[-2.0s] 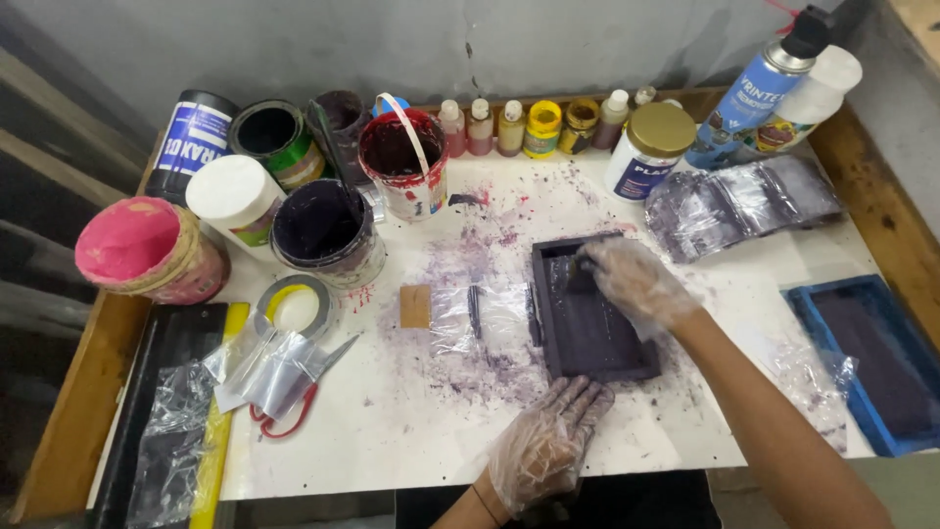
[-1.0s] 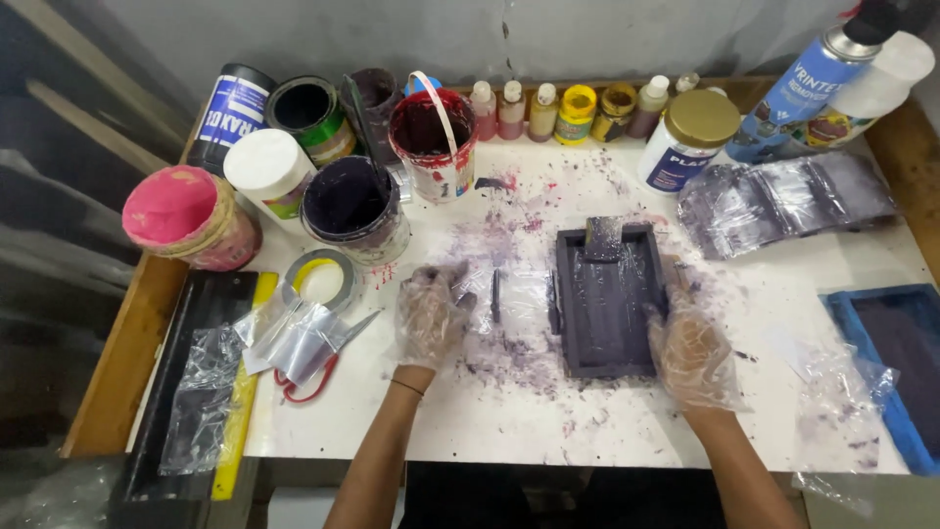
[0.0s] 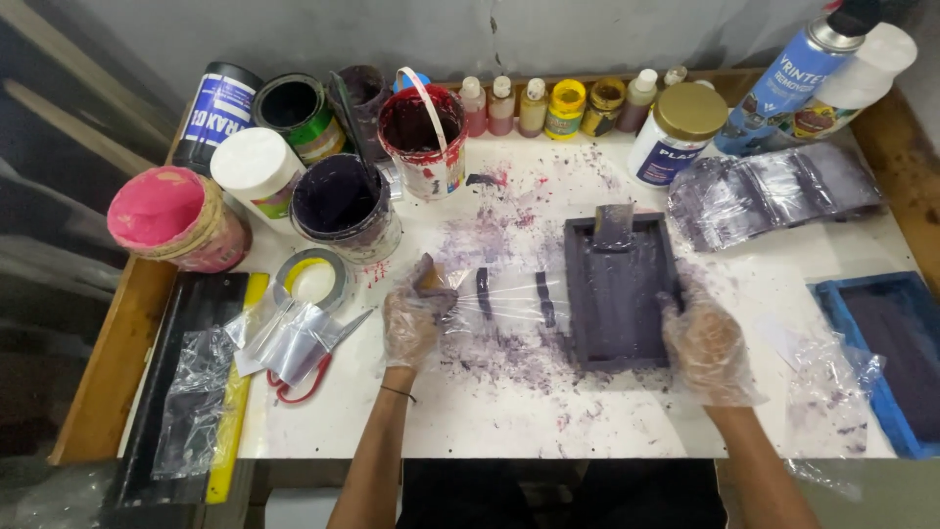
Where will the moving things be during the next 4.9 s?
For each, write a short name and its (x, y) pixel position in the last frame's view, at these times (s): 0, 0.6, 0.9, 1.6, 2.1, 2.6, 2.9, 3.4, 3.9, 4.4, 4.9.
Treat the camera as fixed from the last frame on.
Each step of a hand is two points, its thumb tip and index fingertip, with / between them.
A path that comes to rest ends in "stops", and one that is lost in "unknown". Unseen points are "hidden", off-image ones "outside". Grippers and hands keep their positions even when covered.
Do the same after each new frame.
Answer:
dark ink-stained screen printing frame: (623, 292) (615, 232) (564, 216) (549, 211) stops
clear plastic strip with dark printed stripes: (532, 298) (551, 306) (547, 307) (540, 303) (542, 311) (540, 306) (539, 310) (655, 294) (785, 193) (776, 189) (771, 192)
left hand: (457, 298)/(432, 258) (444, 310)/(426, 268) (447, 323)/(434, 278) (445, 319)/(433, 275) (440, 318)/(430, 276) (444, 319)/(429, 275) (441, 316)/(425, 274) (558, 287)/(546, 244) (707, 224)/(682, 202) (709, 200)/(699, 191) (721, 202)/(705, 180)
right hand: (652, 305)/(667, 283) (654, 214)/(645, 198) (579, 170)/(572, 166) (526, 262)/(507, 267) (620, 274)/(605, 267) (609, 283)/(603, 262) (607, 274)/(605, 266) (759, 278)/(762, 253) (924, 149)/(921, 148) (896, 119)/(895, 111) (869, 130)/(857, 143)

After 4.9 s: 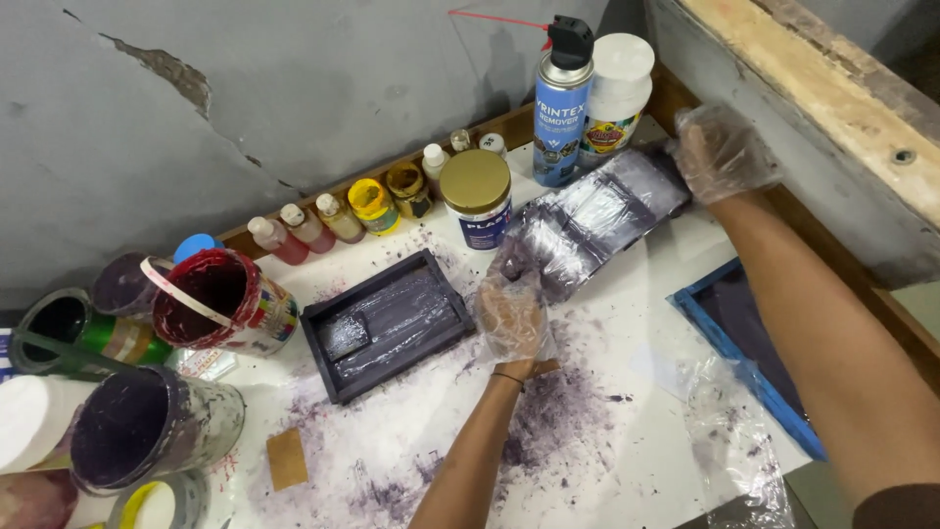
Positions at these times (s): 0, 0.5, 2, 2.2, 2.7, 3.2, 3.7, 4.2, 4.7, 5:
left hand: (540, 261)/(519, 241) (535, 264)/(530, 238) outside outside outside outside outside outside outside outside
right hand: (661, 126)/(659, 139) (660, 125)/(672, 118) (305, 523)/(284, 510) outside outside outside/(176, 516) outside outside outside outside

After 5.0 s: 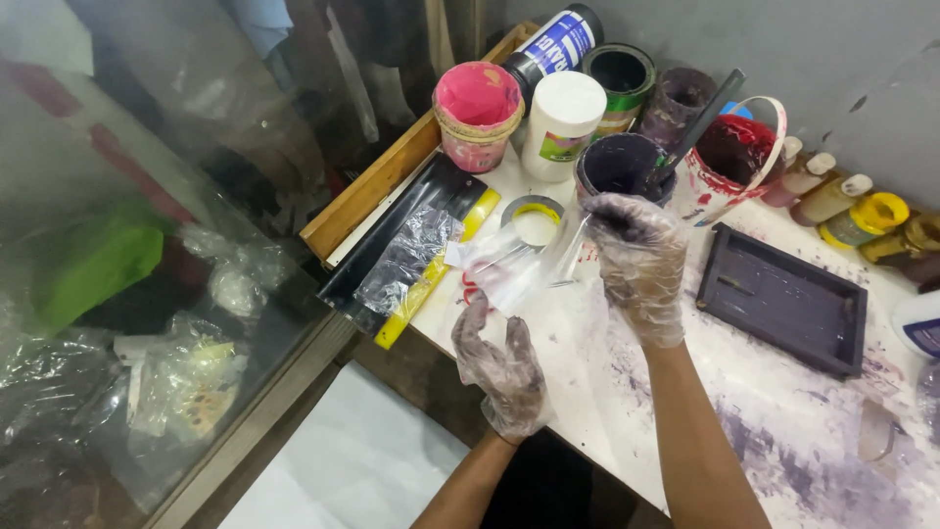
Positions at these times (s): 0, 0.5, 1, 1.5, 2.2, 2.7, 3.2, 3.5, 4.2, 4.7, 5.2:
clear plastic strip: (540, 254) (566, 260) (643, 237) (672, 271) (742, 374) (776, 384) (798, 387) (802, 389) (769, 384) (827, 391) (809, 389)
left hand: (515, 315)/(479, 296) (538, 272)/(524, 237) (484, 244)/(437, 207) (594, 315)/(607, 278) (593, 317)/(603, 291) (666, 370)/(693, 339) (662, 349)/(684, 324) (656, 349)/(679, 322) (658, 309)/(642, 301) (678, 289)/(663, 282) (661, 335)/(672, 316)
right hand: (588, 215)/(591, 197) (590, 217)/(585, 204) (731, 209)/(738, 191) (744, 245)/(755, 239) (836, 387)/(840, 371) (875, 408)/(863, 388) (809, 403)/(836, 406) (853, 404)/(893, 442) (851, 439)/(843, 452) (930, 483)/outside (890, 423)/(877, 404)

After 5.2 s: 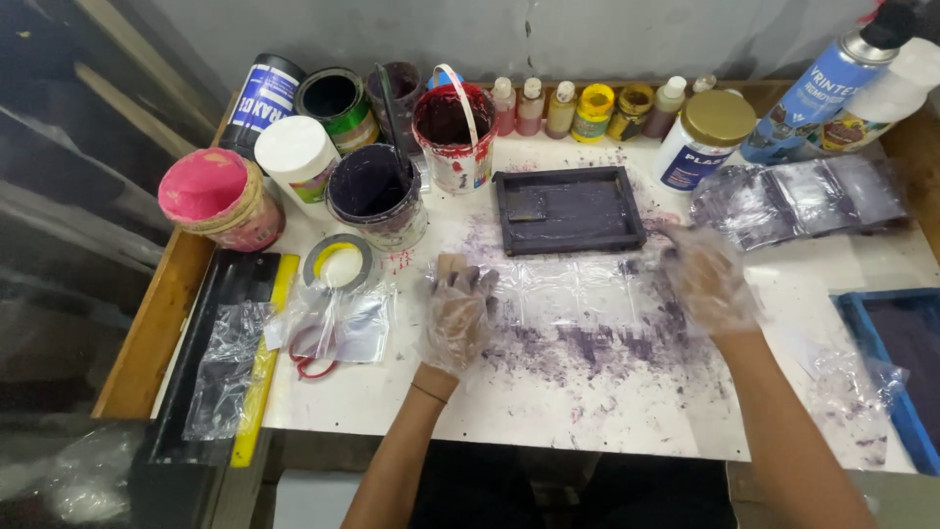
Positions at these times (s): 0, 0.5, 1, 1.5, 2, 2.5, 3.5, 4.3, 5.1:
dark ink-stained screen printing frame: (568, 210) (562, 216) (530, 290) (525, 296) stops
small ink-stained squeegee: (527, 204) (527, 204) (527, 204) (527, 204) (527, 204) (528, 255) (510, 257) (504, 247) (517, 348)
clear plastic strip: (564, 294) (543, 295) (557, 276) stops
left hand: (486, 298)/(486, 277) (483, 298)/(476, 274) (465, 303)/(469, 273) (470, 302)/(471, 275) (474, 302)/(472, 274) (493, 315)/(487, 276) (488, 313)/(487, 277) (489, 319)/(485, 287) (491, 322)/(486, 288)
right hand: (672, 268)/(660, 258) (627, 237)/(625, 229) (552, 371)/(513, 339) (541, 369)/(501, 346) (521, 384)/(504, 350) (542, 251)/(525, 245) (530, 261)/(505, 240) (518, 258)/(520, 262) (543, 362)/(529, 346)

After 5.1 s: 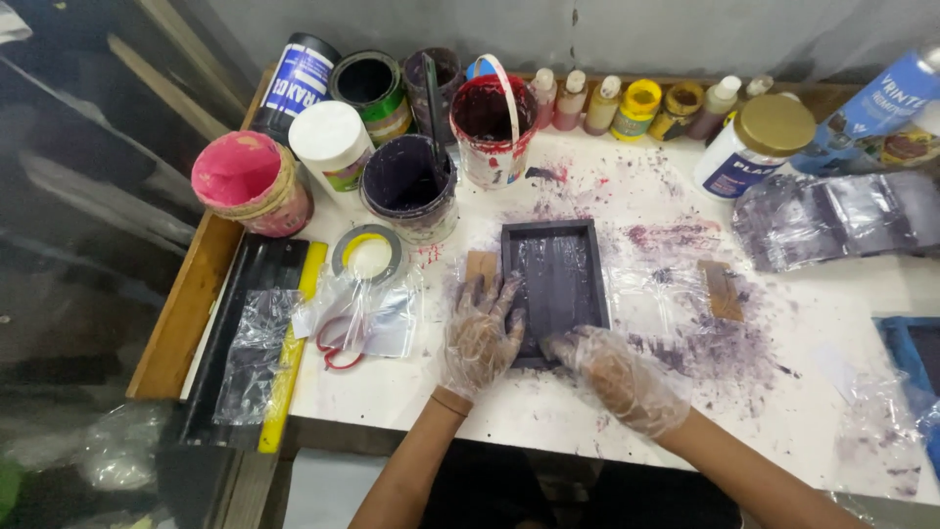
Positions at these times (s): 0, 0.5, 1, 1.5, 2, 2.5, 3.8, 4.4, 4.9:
dark ink-stained screen printing frame: (555, 294) (560, 293) (557, 294) (555, 292) (527, 287) (526, 307) (621, 300) stops
small ink-stained squeegee: (557, 350) (546, 228) (555, 226) (555, 226) (555, 226) (555, 226) (555, 226) (555, 226) (633, 235)
left hand: (521, 317)/(518, 282) (521, 314)/(519, 277) (506, 306)/(504, 285) (514, 299)/(498, 275) (492, 300)/(466, 260) (489, 323)/(472, 302) (597, 311)/(566, 275) (624, 364)/(592, 302) (626, 364)/(593, 301)
right hand: (570, 359)/(556, 341) (547, 229)/(541, 219) (673, 301)/(667, 266) (681, 320)/(680, 278) (685, 323)/(684, 280) (688, 320)/(686, 277) (689, 325)/(683, 284) (690, 292)/(678, 263) (628, 234)/(621, 215)

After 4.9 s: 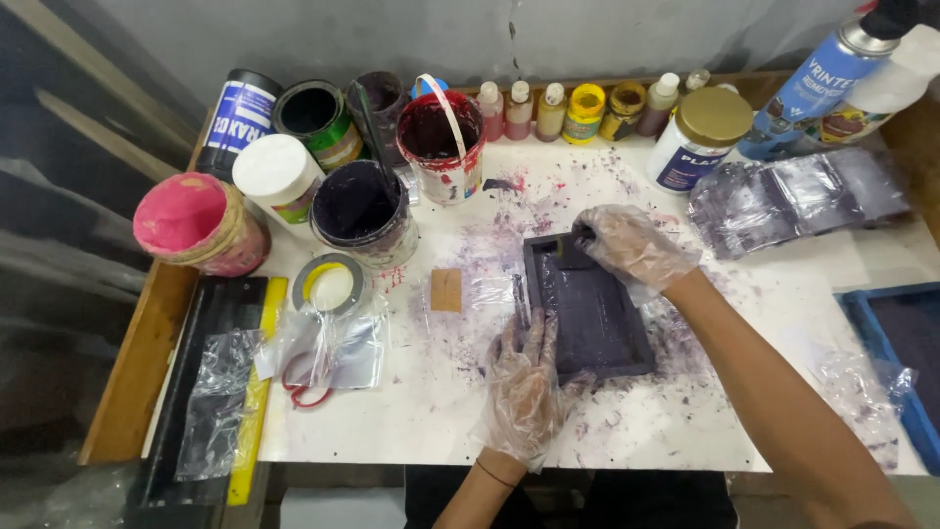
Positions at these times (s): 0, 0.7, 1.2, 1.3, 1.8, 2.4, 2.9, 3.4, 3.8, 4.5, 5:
dark ink-stained screen printing frame: (587, 306) (588, 304) (585, 304) (586, 305) (587, 304) (585, 309) (589, 307) (686, 296) (635, 307) stops
small ink-stained squeegee: (577, 248) (571, 266) (585, 335) (589, 347) (591, 289) (575, 244) stops
left hand: (593, 375)/(554, 314) (592, 379)/(555, 315) (587, 387)/(555, 318) (588, 389)/(557, 319) (578, 395)/(555, 322) (520, 330)/(511, 292) (505, 334)/(499, 293) (498, 334)/(486, 293) (489, 336)/(487, 294) (487, 336)/(488, 297) (480, 329)/(475, 289)
right hand: (587, 242)/(578, 224) (600, 282)/(576, 270) (629, 360)/(607, 343) (634, 374)/(613, 355) (600, 302)/(590, 291) (626, 309)/(642, 294) (628, 326)/(636, 317) (729, 321)/(747, 314) (677, 324)/(691, 321) (680, 324)/(694, 319) (686, 299)/(691, 288)

